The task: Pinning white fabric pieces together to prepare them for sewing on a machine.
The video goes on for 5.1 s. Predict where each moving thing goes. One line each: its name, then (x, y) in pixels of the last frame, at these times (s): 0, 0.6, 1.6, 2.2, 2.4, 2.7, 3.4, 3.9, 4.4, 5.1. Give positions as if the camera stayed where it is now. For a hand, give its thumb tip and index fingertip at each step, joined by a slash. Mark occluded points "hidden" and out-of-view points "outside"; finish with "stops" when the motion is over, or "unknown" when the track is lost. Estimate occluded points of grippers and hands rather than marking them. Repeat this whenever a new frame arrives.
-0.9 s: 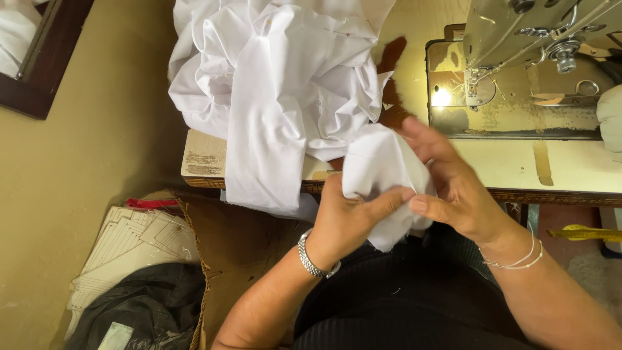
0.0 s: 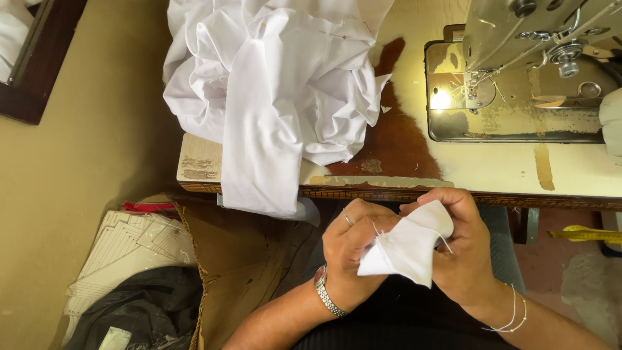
small white fabric piece: (408, 243) (399, 205) (400, 199) (396, 192) (400, 195) (408, 212) (408, 215) (406, 223) (404, 216) (407, 223)
left hand: (408, 230)/(399, 228) (397, 199)/(385, 197) (408, 189)/(396, 189) (380, 178)/(380, 186) (384, 181)/(387, 186) (394, 192)/(397, 192) (409, 212)/(401, 205) (407, 213)/(384, 223) (407, 212)/(391, 216) (406, 207)/(401, 200)
right hand: (399, 249)/(422, 205) (418, 220)/(413, 197) (413, 209)/(414, 176) (406, 210)/(412, 177) (407, 211)/(415, 170) (404, 194)/(416, 148) (412, 202)/(403, 165) (420, 208)/(415, 154) (423, 204)/(413, 156) (430, 214)/(408, 187)

